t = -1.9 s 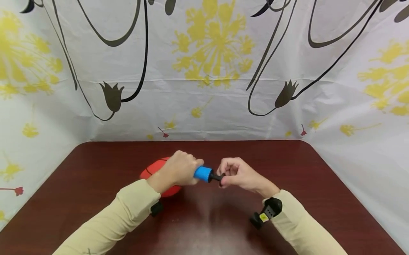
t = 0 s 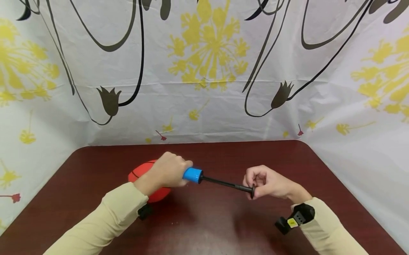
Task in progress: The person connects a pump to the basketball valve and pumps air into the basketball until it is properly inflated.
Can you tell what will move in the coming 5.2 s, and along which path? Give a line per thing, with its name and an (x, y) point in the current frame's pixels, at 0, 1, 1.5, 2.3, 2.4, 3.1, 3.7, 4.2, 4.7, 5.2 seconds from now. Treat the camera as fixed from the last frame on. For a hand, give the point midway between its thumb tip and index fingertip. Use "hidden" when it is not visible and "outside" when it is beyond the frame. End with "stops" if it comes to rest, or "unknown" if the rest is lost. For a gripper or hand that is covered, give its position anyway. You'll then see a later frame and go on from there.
blue and black hand pump: (194, 175) (208, 174) (199, 174) (199, 171) (204, 174) (202, 173) (197, 171) (205, 174) (203, 175) (193, 172)
small orange basketball: (150, 180) (162, 180) (155, 180) (154, 176) (159, 177) (156, 179) (154, 178) (160, 177) (161, 179) (150, 179)
left hand: (193, 176) (203, 174) (197, 174) (198, 173) (202, 174) (200, 173) (196, 172) (202, 174) (200, 175) (192, 174)
right hand: (253, 192) (234, 179) (258, 186) (253, 183) (241, 183) (251, 183) (258, 182) (241, 182) (229, 181) (252, 184)

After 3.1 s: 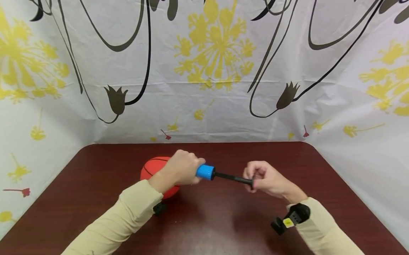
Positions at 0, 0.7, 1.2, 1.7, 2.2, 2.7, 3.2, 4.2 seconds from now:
blue and black hand pump: (206, 172) (202, 171) (209, 173) (207, 175) (197, 171) (203, 175) (207, 170) (207, 175)
right hand: (255, 183) (263, 183) (245, 182) (233, 180) (256, 184) (241, 184) (234, 176) (240, 183)

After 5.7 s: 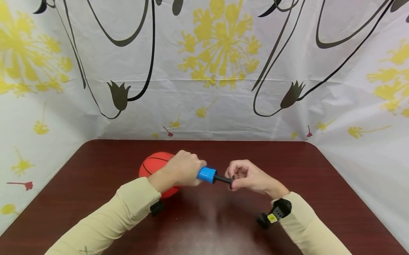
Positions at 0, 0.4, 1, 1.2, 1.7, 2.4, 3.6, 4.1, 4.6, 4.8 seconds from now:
blue and black hand pump: (206, 174) (202, 172) (201, 170) (199, 170) (203, 172) (199, 173) (197, 168) (199, 170) (205, 176) (203, 175)
small orange basketball: (160, 174) (154, 175) (162, 176) (150, 170) (156, 171) (154, 172) (152, 170) (154, 173) (163, 178) (155, 170)
right hand: (237, 183) (250, 184) (255, 183) (257, 181) (244, 182) (226, 180) (249, 183) (247, 185) (231, 184) (242, 186)

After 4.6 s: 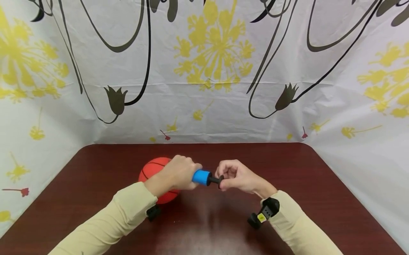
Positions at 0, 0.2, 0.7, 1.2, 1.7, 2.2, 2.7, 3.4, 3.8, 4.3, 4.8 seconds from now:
small orange basketball: (160, 180) (152, 172) (159, 174) (150, 174) (154, 172) (162, 181) (151, 176) (148, 178) (154, 183) (148, 180) (150, 178)
left hand: (201, 178) (198, 177) (202, 175) (196, 174) (197, 173) (205, 176) (197, 173) (193, 178) (199, 181) (197, 177) (195, 177)
right hand: (227, 184) (238, 186) (230, 181) (257, 182) (235, 180) (234, 179) (258, 182) (254, 187) (225, 184) (247, 182) (247, 185)

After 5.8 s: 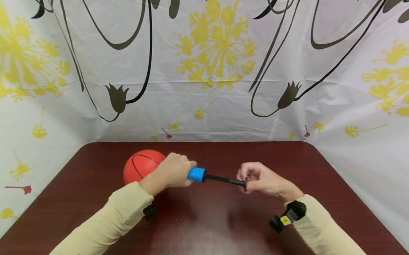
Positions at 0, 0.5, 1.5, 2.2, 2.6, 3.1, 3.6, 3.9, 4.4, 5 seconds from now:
blue and black hand pump: (197, 174) (197, 173) (198, 171) (197, 169) (206, 176) (208, 179) (201, 172) (205, 174) (195, 170) (194, 172)
small orange basketball: (146, 172) (150, 172) (147, 171) (145, 168) (154, 173) (153, 174) (154, 174) (154, 178) (144, 173) (146, 175)
left hand: (196, 175) (196, 174) (197, 173) (196, 169) (203, 177) (204, 180) (200, 174) (202, 176) (194, 172) (195, 176)
right hand: (248, 186) (249, 186) (250, 180) (258, 181) (231, 182) unknown

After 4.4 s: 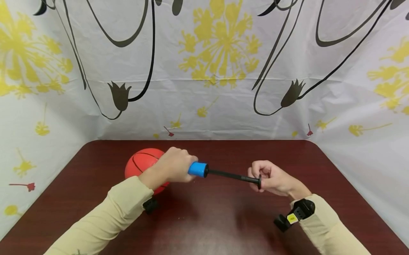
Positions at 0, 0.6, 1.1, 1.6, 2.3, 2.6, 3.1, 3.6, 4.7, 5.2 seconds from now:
blue and black hand pump: (199, 169) (198, 171) (197, 176) (198, 176) (200, 180) (205, 180) (199, 176) (204, 177) (196, 177) (203, 182)
small orange basketball: (147, 171) (150, 174) (151, 177) (145, 175) (148, 175) (157, 174) (148, 174) (157, 177) (144, 173) (153, 174)
left hand: (197, 171) (198, 175) (196, 179) (195, 177) (197, 181) (202, 180) (199, 178) (201, 179) (195, 178) (200, 182)
right hand: (261, 180) (251, 183) (222, 183) (240, 185) (247, 191) (230, 188) (249, 187) (249, 190) (256, 192) (232, 190)

